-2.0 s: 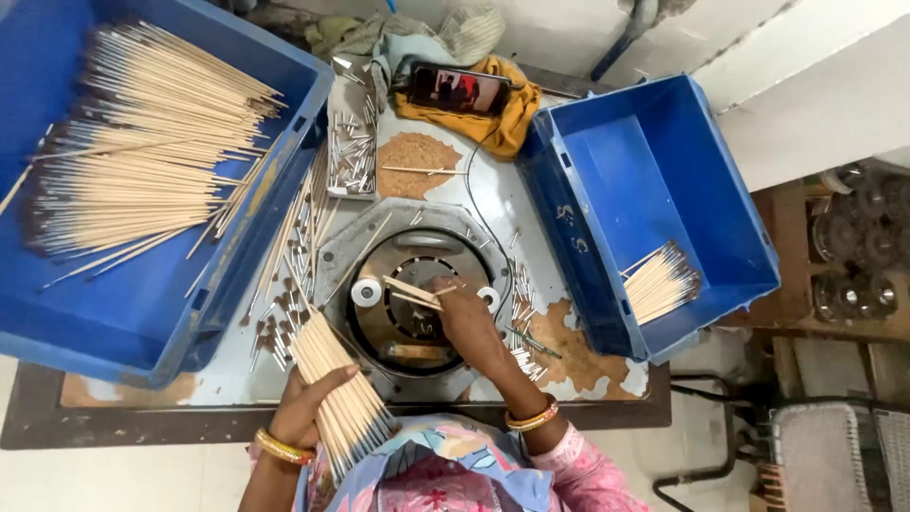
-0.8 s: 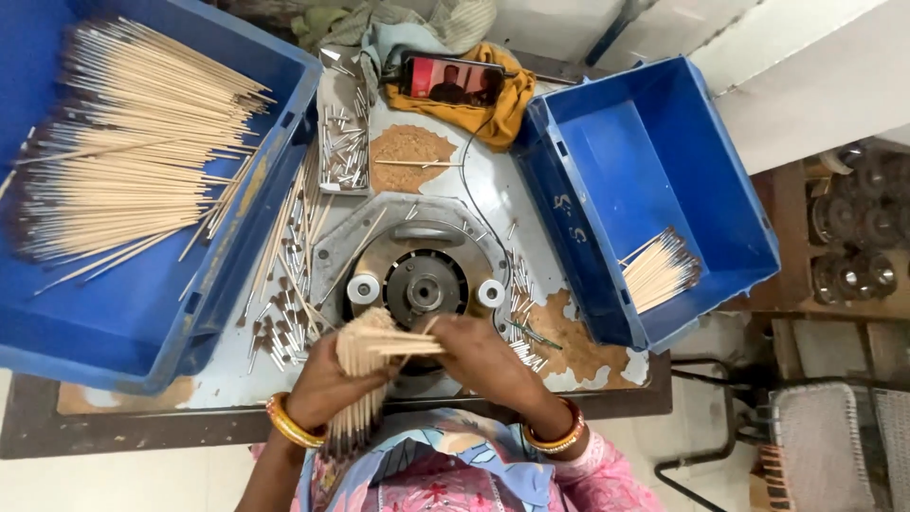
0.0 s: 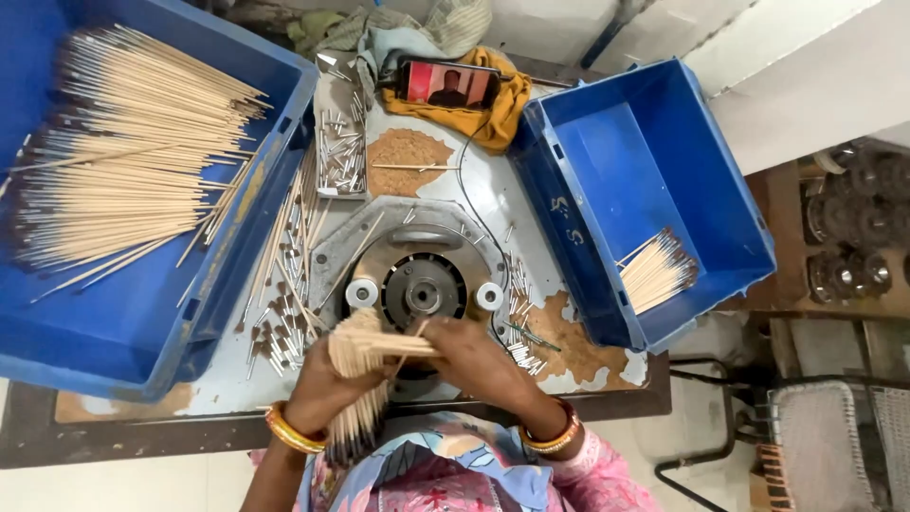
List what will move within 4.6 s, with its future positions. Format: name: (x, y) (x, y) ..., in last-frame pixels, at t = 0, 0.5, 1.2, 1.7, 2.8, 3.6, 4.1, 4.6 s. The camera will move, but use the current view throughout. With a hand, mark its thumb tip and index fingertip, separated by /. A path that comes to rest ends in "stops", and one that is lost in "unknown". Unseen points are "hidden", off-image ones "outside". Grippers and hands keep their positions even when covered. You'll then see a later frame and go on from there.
large bundle of wooden-handled paintbrushes: (358, 381) (336, 395) (335, 399) (359, 386) (344, 397) (341, 397) (361, 396) (335, 407)
small bunch of wooden-handled paintbrushes: (404, 346) (411, 292) (413, 295) (420, 341) (413, 295) (412, 294) (381, 369) (411, 298)
left hand: (388, 372)/(381, 343) (347, 379)/(346, 365) (344, 377)/(344, 364) (382, 374)/(378, 345) (348, 369)/(351, 356) (336, 359)/(345, 351) (386, 393)/(385, 359) (342, 385)/(349, 375)
right hand: (425, 354)/(422, 340) (435, 302)/(426, 285) (440, 305)/(434, 284) (442, 356)/(439, 333) (448, 306)/(437, 285) (451, 305)/(441, 290) (409, 377)/(406, 360) (438, 306)/(433, 282)

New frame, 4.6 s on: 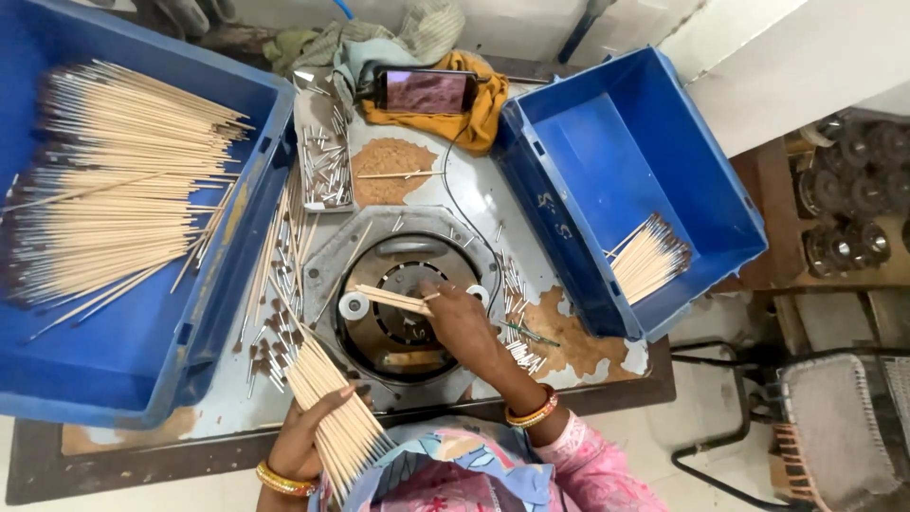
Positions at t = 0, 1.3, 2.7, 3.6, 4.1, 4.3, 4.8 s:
large bundle of wooden-handled paintbrushes: (336, 415) (352, 398) (344, 408) (347, 404) (327, 416) (326, 420) (344, 404)
small bunch of wooden-handled paintbrushes: (402, 302) (425, 335) (415, 307) (397, 343) (401, 306) (406, 308) (408, 301)
left hand: (341, 393)/(348, 383) (376, 382)/(367, 354) (364, 396)/(350, 368) (372, 400)/(368, 377) (345, 398)/(341, 386) (344, 404)/(341, 391) (362, 382)/(352, 363)
right hand: (429, 308)/(422, 285) (433, 353)/(430, 331) (411, 323)/(414, 302) (399, 362)/(394, 330) (438, 313)/(427, 291) (427, 319)/(416, 299) (445, 310)/(428, 285)

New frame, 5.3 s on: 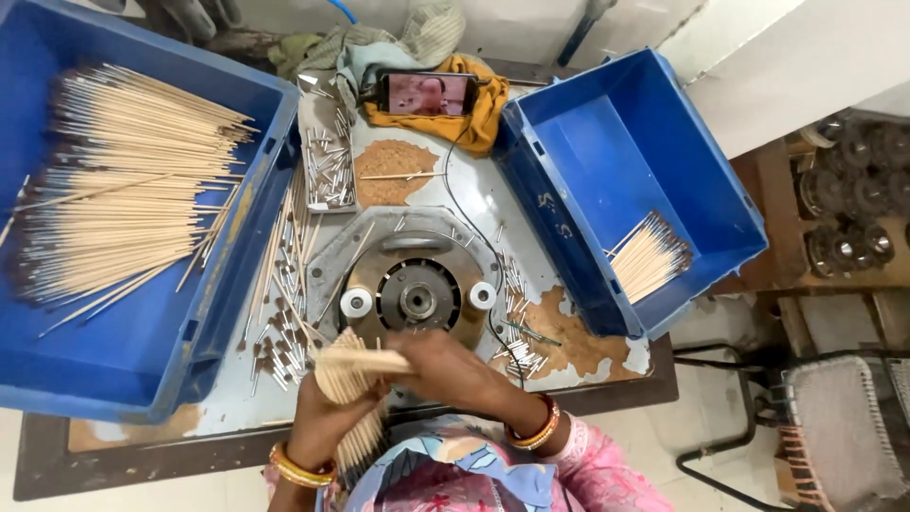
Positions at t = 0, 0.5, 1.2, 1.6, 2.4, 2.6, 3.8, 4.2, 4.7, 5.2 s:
small bunch of wooden-handled paintbrushes: (374, 363) (403, 303) (412, 301) (409, 321) (418, 298) (390, 367) (410, 301) (418, 310) (408, 302) (386, 375)
left hand: (377, 395)/(372, 364) (343, 388)/(344, 374) (370, 384)/(365, 365) (371, 391)/(361, 366) (360, 388)/(358, 374) (383, 392)/(379, 363) (355, 375)/(354, 367) (365, 393)/(362, 368) (350, 373)/(354, 363) (382, 397)/(377, 356)
right hand: (398, 377)/(395, 360) (430, 310)/(422, 287) (443, 308)/(433, 282) (410, 342)/(406, 315) (425, 311)/(422, 295) (407, 379)/(409, 363) (444, 306)/(432, 285) (421, 319)/(426, 304) (445, 311)/(427, 284) (403, 392)/(402, 372)

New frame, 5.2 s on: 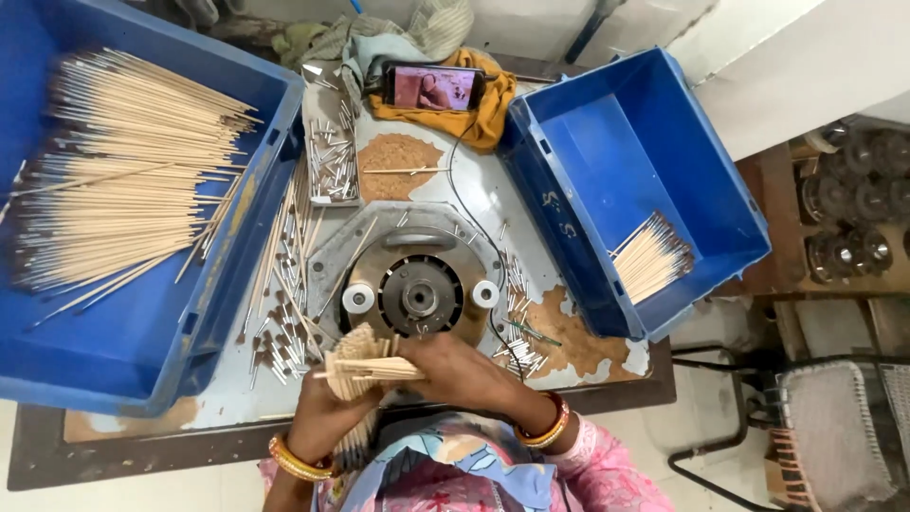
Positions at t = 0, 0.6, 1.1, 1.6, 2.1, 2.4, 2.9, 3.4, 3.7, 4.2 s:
large bundle of wooden-handled paintbrushes: (354, 391) (345, 397) (370, 376) (372, 382) (337, 384) (358, 393) (366, 389) (348, 384) stops
small bunch of wooden-handled paintbrushes: (387, 368) (410, 298) (433, 299) (436, 303) (428, 374) (647, 265) hidden hidden hidden hidden
small bunch of wooden-handled paintbrushes: hidden hidden hidden hidden hidden hidden hidden (453, 291) (439, 287) (395, 316)
left hand: (382, 390)/(377, 349) (367, 388)/(360, 371) (391, 371)/(382, 348) (400, 381)/(382, 352) (347, 358)/(346, 351) (368, 375)/(364, 355) (390, 389)/(382, 364) (375, 377)/(366, 356) (349, 361)/(348, 352) (372, 383)/(362, 359)
right hand: (403, 386)/(402, 366) (439, 313)/(427, 281) (415, 331)/(424, 336) (413, 330)/(425, 334) (432, 407)/(424, 400) (659, 268)/(644, 245) (563, 261)/(571, 248) (479, 272)/(472, 284) (448, 295)/(438, 284) (426, 310)/(422, 313)

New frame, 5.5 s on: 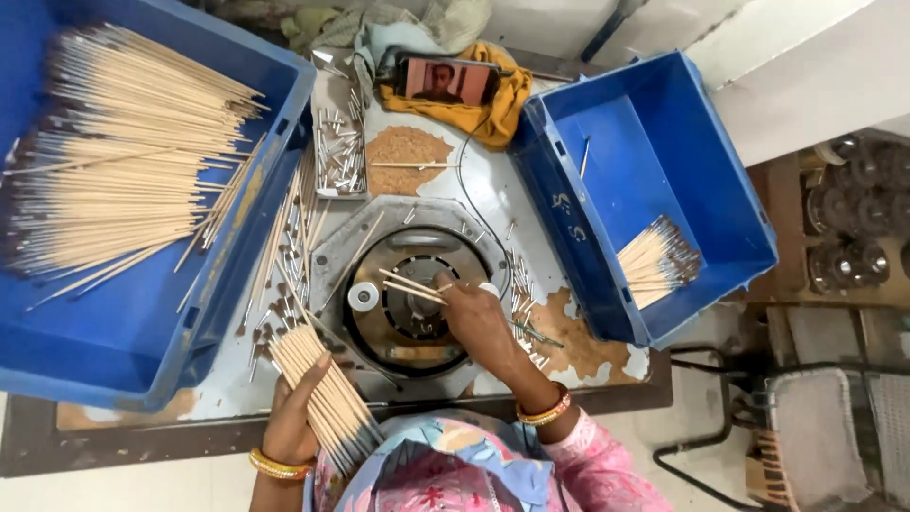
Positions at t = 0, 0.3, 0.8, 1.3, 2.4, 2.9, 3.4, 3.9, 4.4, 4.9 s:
large bundle of wooden-handled paintbrushes: (324, 395) (341, 394) (331, 397) (360, 399) (335, 389) (343, 396) (336, 398) (360, 395) (330, 392) (345, 395)
small bunch of wooden-handled paintbrushes: (419, 289) (432, 292) (420, 293) (377, 379) (432, 291) (417, 321) (417, 292) (406, 341) (421, 293) (414, 326)
left hand: (325, 365)/(334, 359) (363, 385)/(357, 366) (352, 378)/(347, 365) (388, 397)/(385, 369) (354, 366)/(356, 359) (367, 390)/(364, 370) (342, 376)/(345, 362) (384, 391)/(381, 363) (348, 366)/(347, 360) (369, 392)/(367, 371)
right hand: (448, 306)/(438, 286) (424, 315)/(420, 308) (454, 303)/(443, 285) (412, 378)/(406, 364) (477, 307)/(481, 301) (430, 331)/(419, 309) (447, 307)/(440, 279) (423, 375)/(410, 363) (466, 312)/(452, 292) (425, 328)/(413, 319)

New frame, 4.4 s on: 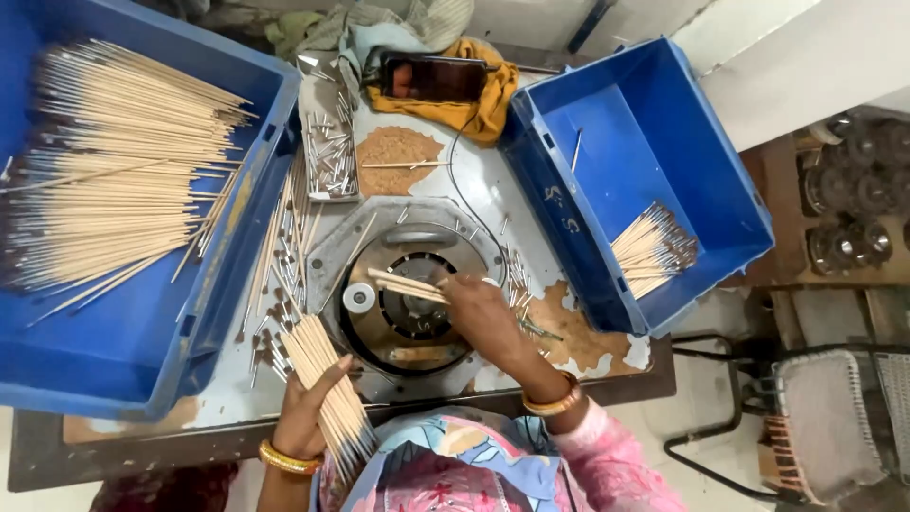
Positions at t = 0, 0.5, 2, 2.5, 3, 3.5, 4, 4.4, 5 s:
large bundle of wooden-handled paintbrushes: (330, 391) (344, 393) (340, 393) (344, 372) (346, 382) (348, 386) (356, 378) (348, 389) (349, 386)
small bunch of wooden-handled paintbrushes: (414, 287) (409, 321) (409, 290) (421, 276) (393, 326) (407, 294) (430, 323) (410, 291) (408, 289)
left hand: (346, 364)/(345, 359) (368, 389)/(365, 369) (356, 377)/(357, 361) (364, 355)/(361, 345) (372, 384)/(367, 360) (354, 365)/(356, 352) (381, 369)/(375, 345) (357, 375)/(358, 361) (358, 361)/(353, 347)
right hand: (459, 305)/(444, 285) (419, 322)/(407, 314) (433, 297)/(428, 288) (461, 299)/(449, 266) (411, 352)/(404, 313) (447, 300)/(433, 273) (447, 343)/(440, 321) (436, 297)/(425, 278) (444, 301)/(431, 269)

